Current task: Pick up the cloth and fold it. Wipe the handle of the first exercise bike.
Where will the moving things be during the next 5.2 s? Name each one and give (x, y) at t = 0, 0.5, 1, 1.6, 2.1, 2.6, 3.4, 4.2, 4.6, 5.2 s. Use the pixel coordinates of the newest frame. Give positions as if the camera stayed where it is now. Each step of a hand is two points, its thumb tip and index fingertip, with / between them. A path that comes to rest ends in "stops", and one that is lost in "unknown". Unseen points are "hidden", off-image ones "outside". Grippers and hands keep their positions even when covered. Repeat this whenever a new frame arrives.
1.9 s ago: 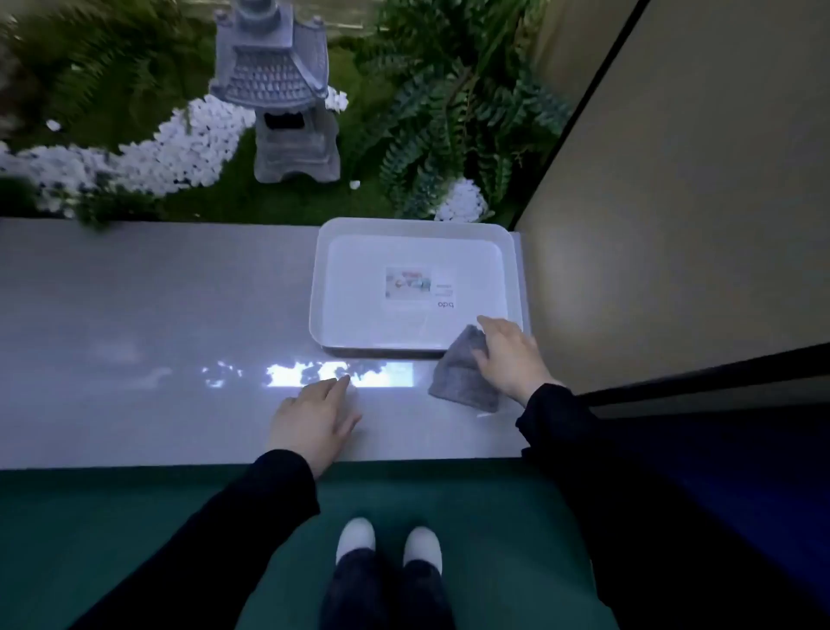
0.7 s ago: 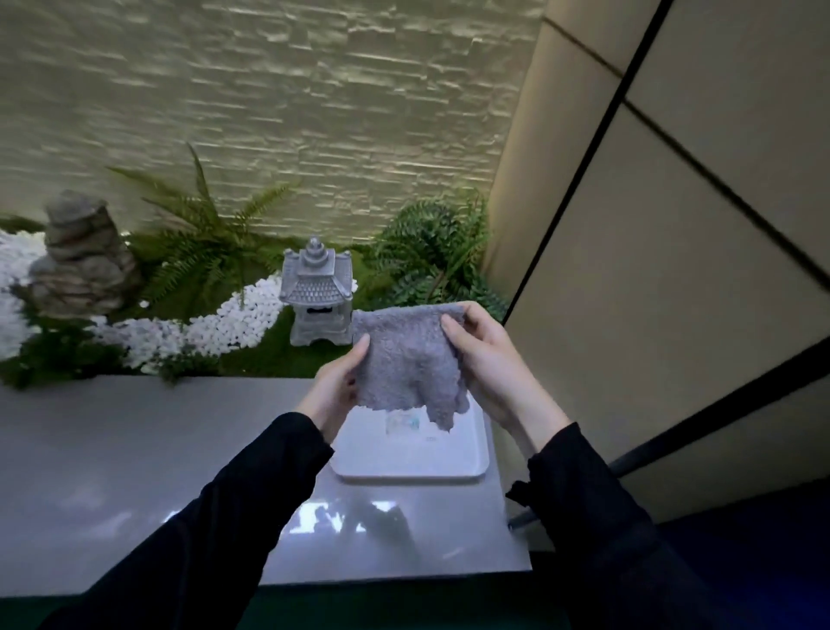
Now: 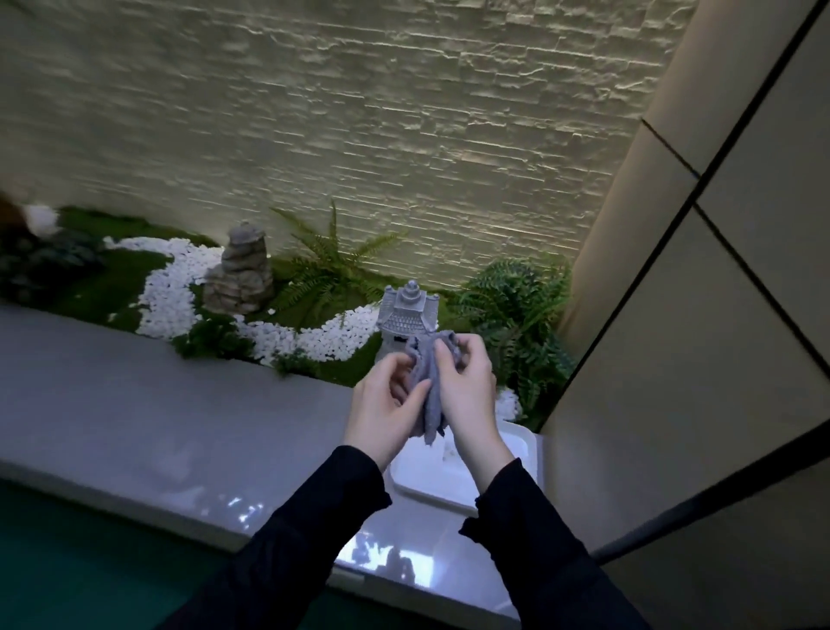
grey cloth: (429, 377) (349, 500) outside hidden hidden hidden hidden hidden hidden hidden
left hand: (427, 378)/(421, 369) (298, 481)/(295, 468) outside unknown
right hand: (438, 339)/(442, 344) (341, 443)/(332, 445) outside unknown

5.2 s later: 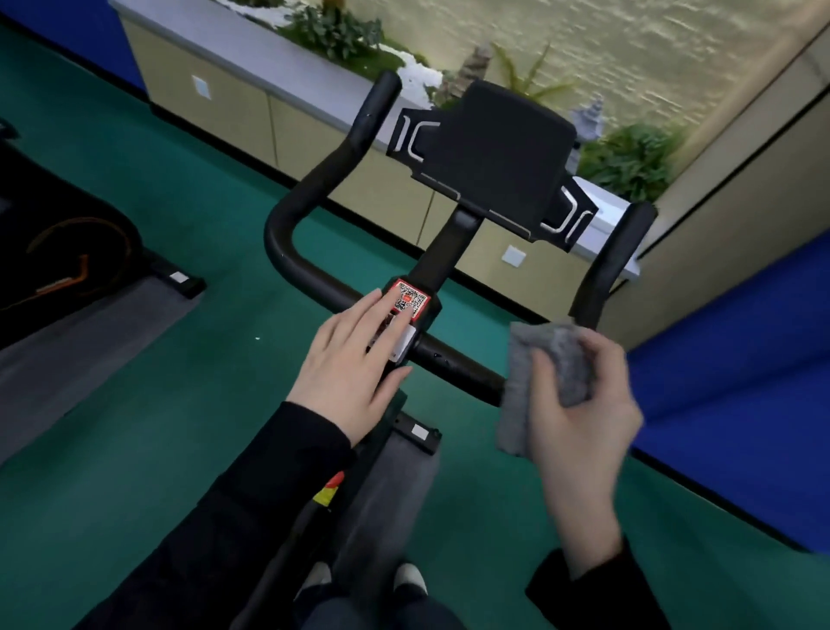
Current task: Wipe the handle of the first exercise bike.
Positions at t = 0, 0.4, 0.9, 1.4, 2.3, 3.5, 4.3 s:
grey cloth: (534, 379) (425, 351) (440, 361) (470, 371) (466, 369) (509, 391) (409, 406)
left hand: (405, 364)/(401, 308) (391, 367)/(399, 309) (394, 370)/(399, 310) (392, 365)/(399, 307) (394, 364)/(402, 307) (423, 364)/(425, 307) (417, 344)/(429, 304)
right hand: (538, 352)/(561, 328) (422, 354)/(426, 326) (450, 337)/(457, 321) (491, 341)/(498, 316) (466, 376)/(478, 346) (504, 378)/(503, 351) (411, 386)/(420, 370)

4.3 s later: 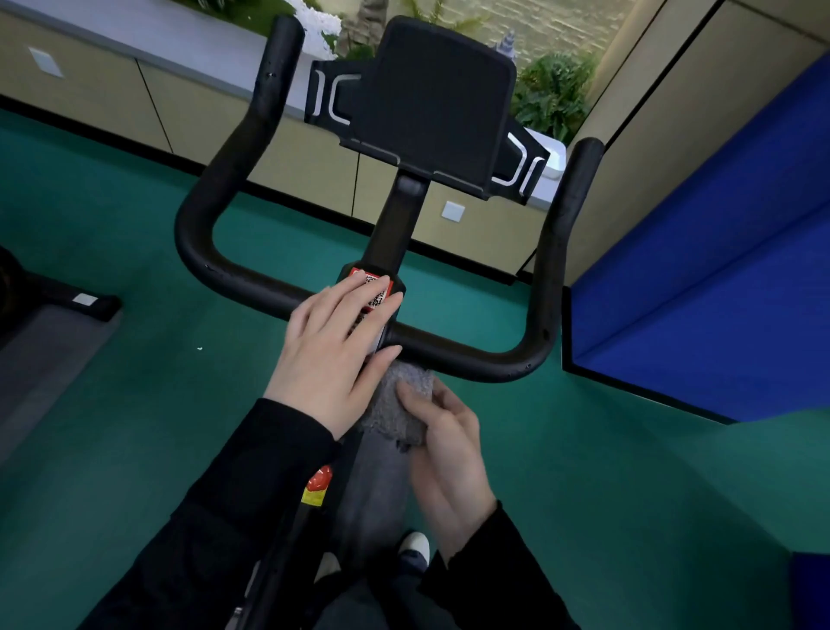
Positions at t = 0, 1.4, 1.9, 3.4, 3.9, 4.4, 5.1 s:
grey cloth: (396, 405) (544, 390) (513, 393) (509, 329) (539, 353) (560, 350) (540, 363)
left hand: (391, 340)/(394, 292) (483, 359)/(459, 350) (480, 360)/(462, 352) (479, 370)/(455, 357) (477, 367)/(455, 355) (527, 359)/(494, 354) (531, 358)/(507, 346)
right hand: (394, 384)/(398, 363) (531, 378)/(555, 361) (498, 392)/(513, 371) (499, 343)/(486, 341) (535, 369)/(536, 336) (557, 346)/(565, 334) (547, 343)/(521, 327)

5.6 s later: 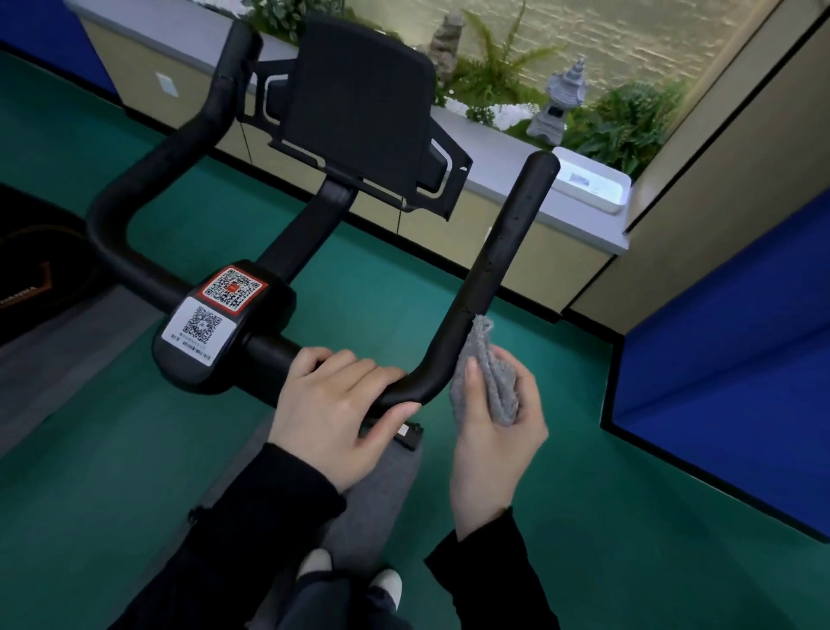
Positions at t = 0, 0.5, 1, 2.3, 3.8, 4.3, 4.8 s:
grey cloth: (482, 374) (467, 348) (444, 316) (418, 307) (489, 341) (475, 339) (518, 300)
left hand: (415, 392)/(397, 379) (410, 389)/(397, 380) (406, 392)/(386, 392) (412, 378)/(387, 387) (457, 361)/(415, 365) (458, 363)/(416, 367) (475, 337)/(443, 323)
right hand: (470, 362)/(483, 352) (451, 356)/(453, 327) (418, 324)/(420, 308) (416, 332)/(411, 337) (489, 322)/(487, 311) (480, 313)/(460, 305) (495, 294)/(506, 276)

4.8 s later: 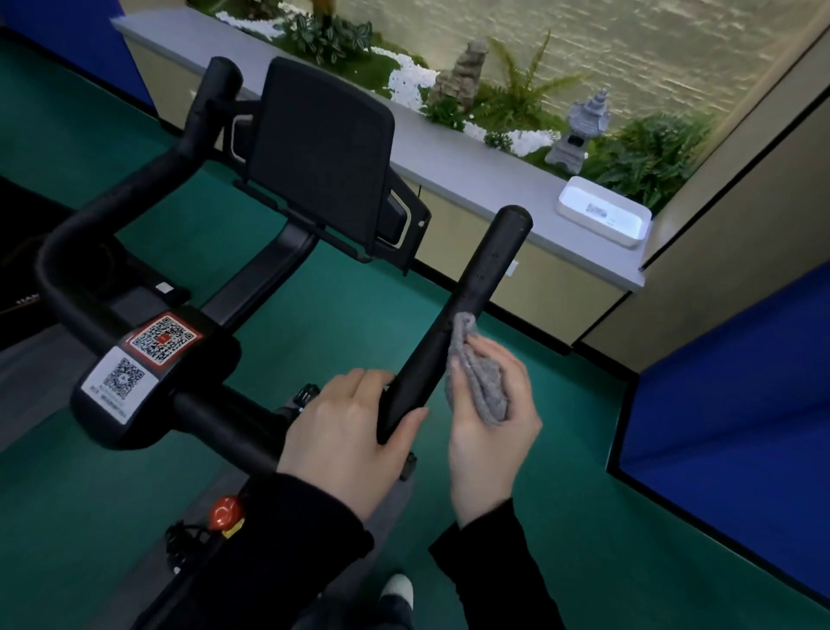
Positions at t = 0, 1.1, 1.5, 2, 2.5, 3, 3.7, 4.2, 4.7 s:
grey cloth: (476, 370) (421, 325) (431, 313) (452, 316) (485, 300) (495, 301) (496, 323) (502, 306) (487, 310)
left hand: (425, 409)/(395, 388) (427, 417)/(390, 409) (417, 412)/(388, 414) (427, 418)/(395, 405) (419, 410)/(391, 399) (424, 409)/(394, 392) (446, 377)/(432, 328) (446, 376)/(433, 328) (446, 384)/(432, 334)
right hand: (453, 361)/(464, 343) (424, 322)/(408, 328) (438, 303)/(423, 313) (464, 319)/(437, 296) (483, 292)/(480, 282) (496, 289)/(501, 284) (503, 309)/(508, 294) (508, 284)/(510, 274) (491, 290)/(481, 274)

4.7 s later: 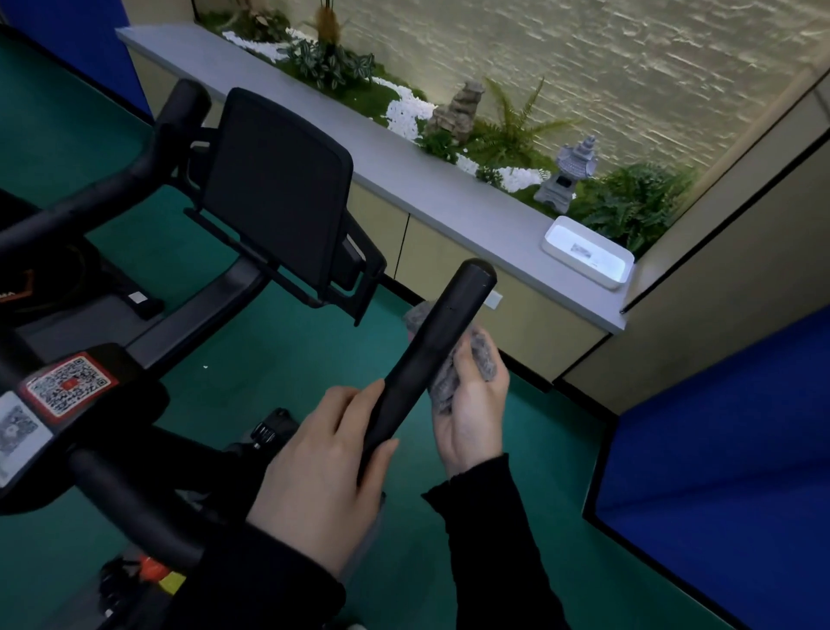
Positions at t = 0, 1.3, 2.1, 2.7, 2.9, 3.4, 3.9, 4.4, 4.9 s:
grey cloth: (451, 361) (498, 246) (459, 298) (435, 269) (418, 285) (456, 260) (481, 358) (518, 418) outside
left hand: (394, 446)/(384, 388) (398, 445)/(389, 384) (401, 429)/(387, 368) (404, 431)/(385, 373) (402, 428)/(386, 368) (400, 442)/(387, 385) (395, 450)/(383, 392) (387, 442)/(368, 379) (597, 581)/(576, 523)
right hand: (456, 341)/(448, 321) (476, 245)/(459, 243) (445, 315)/(438, 320) (420, 291)/(414, 300) (412, 305)/(404, 316) (454, 252)/(440, 250) (482, 341)/(483, 322) (518, 402)/(530, 381) (753, 619)/(768, 599)

